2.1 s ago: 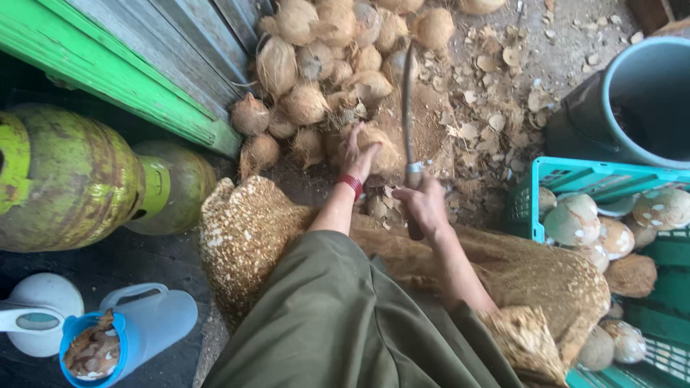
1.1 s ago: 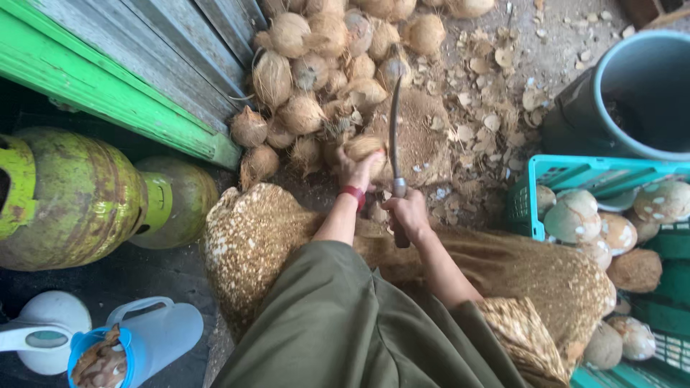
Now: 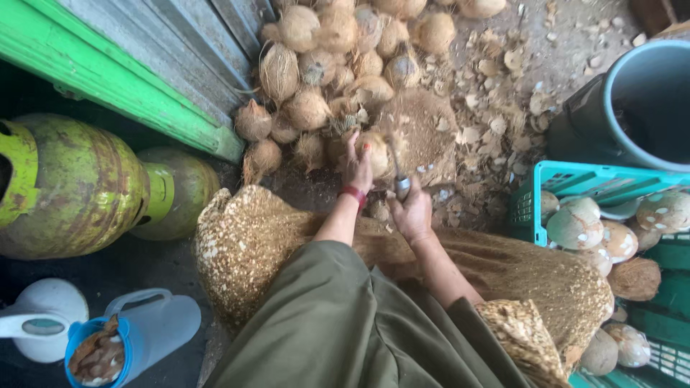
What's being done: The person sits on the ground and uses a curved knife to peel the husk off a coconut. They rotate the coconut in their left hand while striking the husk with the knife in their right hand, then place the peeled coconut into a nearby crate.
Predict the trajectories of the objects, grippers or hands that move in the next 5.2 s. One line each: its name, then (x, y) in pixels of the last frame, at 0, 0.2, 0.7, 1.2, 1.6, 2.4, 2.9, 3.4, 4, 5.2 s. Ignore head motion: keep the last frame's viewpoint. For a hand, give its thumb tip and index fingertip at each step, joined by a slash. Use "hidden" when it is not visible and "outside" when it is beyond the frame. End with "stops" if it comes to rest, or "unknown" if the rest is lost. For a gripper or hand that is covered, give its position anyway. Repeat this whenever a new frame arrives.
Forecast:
curved machete knife: (398, 170) (394, 165) (401, 156) (393, 171) (409, 169) (402, 157) (399, 158) (396, 158) (389, 169) (400, 164)
brown husked coconut: (372, 155) (366, 155) (367, 159) (365, 173) (362, 181) (370, 153) (374, 154) (370, 154) (364, 157) (371, 155)
left hand: (368, 129)/(358, 116) (362, 132)/(355, 119) (376, 140)/(364, 123) (387, 175)/(365, 145) (371, 181)/(363, 155) (386, 173)/(360, 121) (389, 173)/(365, 121) (389, 177)/(360, 123) (373, 177)/(364, 128) (379, 170)/(361, 124)
right hand: (394, 201)/(403, 187) (389, 207)/(397, 201) (396, 202)/(403, 193) (401, 207)/(407, 201) (415, 197)/(415, 192) (396, 204)/(405, 195) (395, 207)/(403, 197) (391, 208)/(403, 193) (385, 208)/(390, 197) (390, 193)/(397, 180)

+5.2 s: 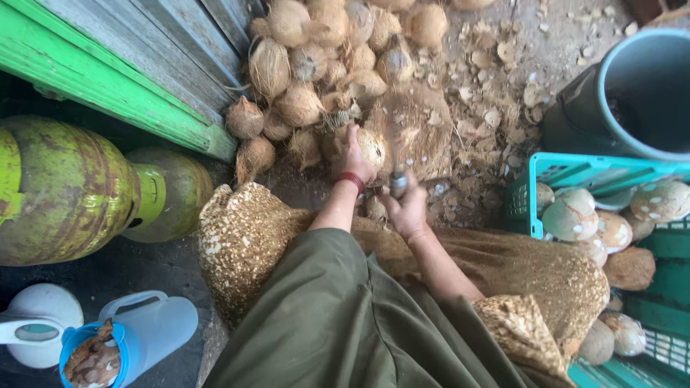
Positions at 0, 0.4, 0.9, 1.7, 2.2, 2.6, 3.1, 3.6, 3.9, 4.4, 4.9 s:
left hand: (374, 166)/(355, 120) (372, 173)/(358, 127) (366, 158)/(358, 124) (371, 172)/(358, 127) (370, 132)/(342, 130) (374, 174)/(357, 125) (370, 166)/(357, 126) (373, 175)/(357, 125) (380, 176)/(354, 125) (378, 176)/(361, 124) (372, 178)/(362, 128)
right hand: (385, 189)/(392, 176) (389, 187)/(397, 178) (387, 205)/(394, 194) (388, 191)/(399, 182) (381, 196)/(393, 186) (380, 194)/(392, 184) (384, 200)/(393, 190) (389, 198)/(395, 190) (391, 204)/(398, 200) (384, 195)/(397, 186) (385, 192)/(395, 188)

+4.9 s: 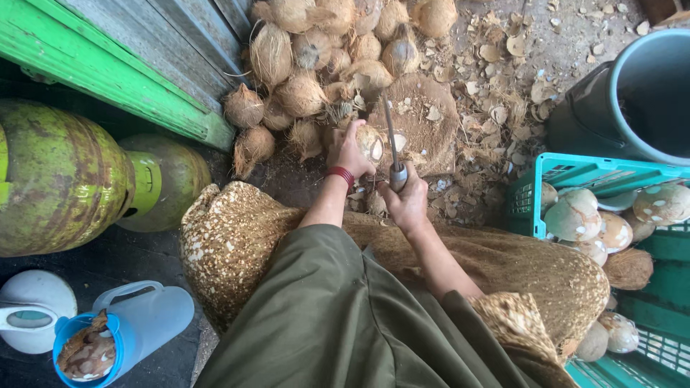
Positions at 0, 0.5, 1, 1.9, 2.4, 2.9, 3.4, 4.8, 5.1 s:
curved machete knife: (395, 154) (388, 161) (388, 164) (389, 162) (382, 162) (391, 161) (394, 153) (385, 155) (387, 154)
right hand: (386, 187)/(396, 183) (379, 190)/(385, 179) (382, 205)/(387, 201) (383, 200)/(388, 193) (379, 201)/(389, 193) (384, 202)/(388, 199) (388, 198)/(394, 192) (381, 194)/(392, 179) (384, 193)/(399, 178)

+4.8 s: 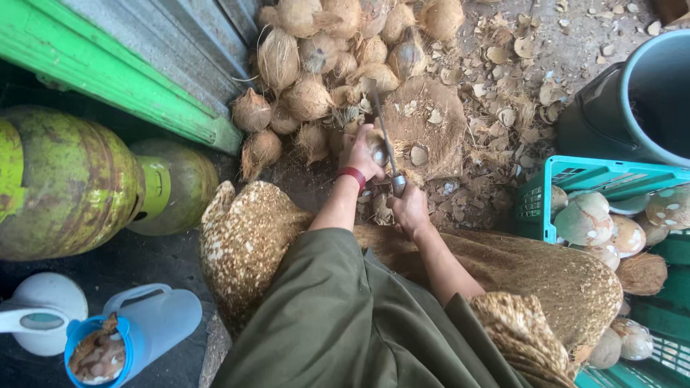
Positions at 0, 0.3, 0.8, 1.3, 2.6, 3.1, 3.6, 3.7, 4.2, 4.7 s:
left hand: (386, 171)/(375, 125) (383, 177)/(370, 127) (385, 176)/(370, 125) (381, 178)/(367, 127) (382, 178)/(362, 128) (380, 177)/(357, 128) (385, 171)/(358, 124) (384, 168)/(357, 120) (380, 177)/(360, 129) (379, 177)/(357, 129)
right hand: (388, 197)/(398, 182) (391, 196)/(406, 181) (389, 196)/(397, 182) (391, 201)/(398, 196) (385, 206)/(390, 202) (388, 206)/(392, 204) (383, 205)/(390, 199) (389, 200)/(398, 196) (381, 204)/(388, 202) (378, 203)/(382, 201)

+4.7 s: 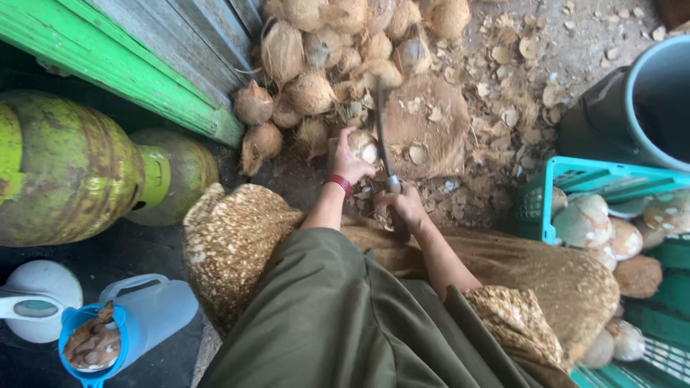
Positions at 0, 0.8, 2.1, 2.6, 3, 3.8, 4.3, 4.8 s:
curved machete knife: (386, 162) (410, 155) (400, 167) (395, 161) (398, 156) (401, 149) (414, 155) (410, 159)
brown husked coconut: (360, 149) (372, 149) (376, 150) (372, 149) (374, 149) (377, 148) (386, 150) (380, 148)
left hand: (380, 174)/(359, 125) (385, 170)/(366, 119) (387, 172)/(371, 122) (385, 172)/(371, 124) (388, 170)/(368, 120) (399, 169)/(378, 116) (407, 175)/(369, 119) (402, 168)/(366, 114)
right hand: (378, 200)/(381, 198) (393, 195)/(396, 190) (391, 195)/(396, 186) (385, 202)/(392, 198) (389, 197)/(396, 189) (395, 191)/(402, 182) (406, 192)/(413, 192) (401, 196)/(405, 197)

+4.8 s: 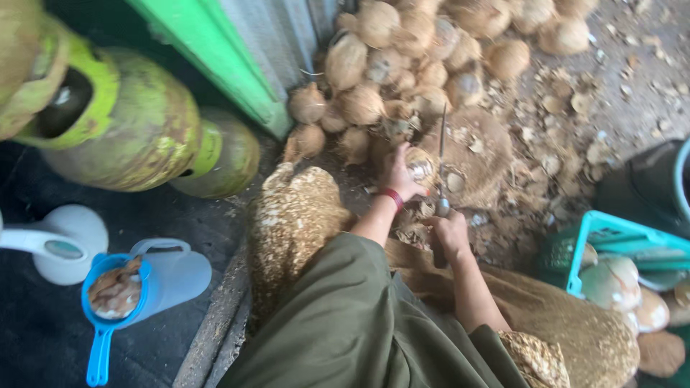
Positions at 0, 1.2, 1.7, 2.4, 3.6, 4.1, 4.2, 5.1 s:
curved machete knife: (441, 185) (428, 176) (439, 171) (437, 184) (421, 176) (427, 178) (426, 169) (430, 172)
left hand: (433, 192)/(410, 133) (419, 190)/(409, 140) (417, 191)/(410, 139) (408, 197)/(416, 147) (419, 187)/(411, 142) (413, 191)/(409, 138) (413, 189)/(412, 138) (412, 186)/(410, 140)
right hand: (425, 219)/(429, 221) (417, 220)/(425, 212) (423, 211)/(435, 205) (413, 214)/(418, 212) (415, 217)/(423, 210) stops

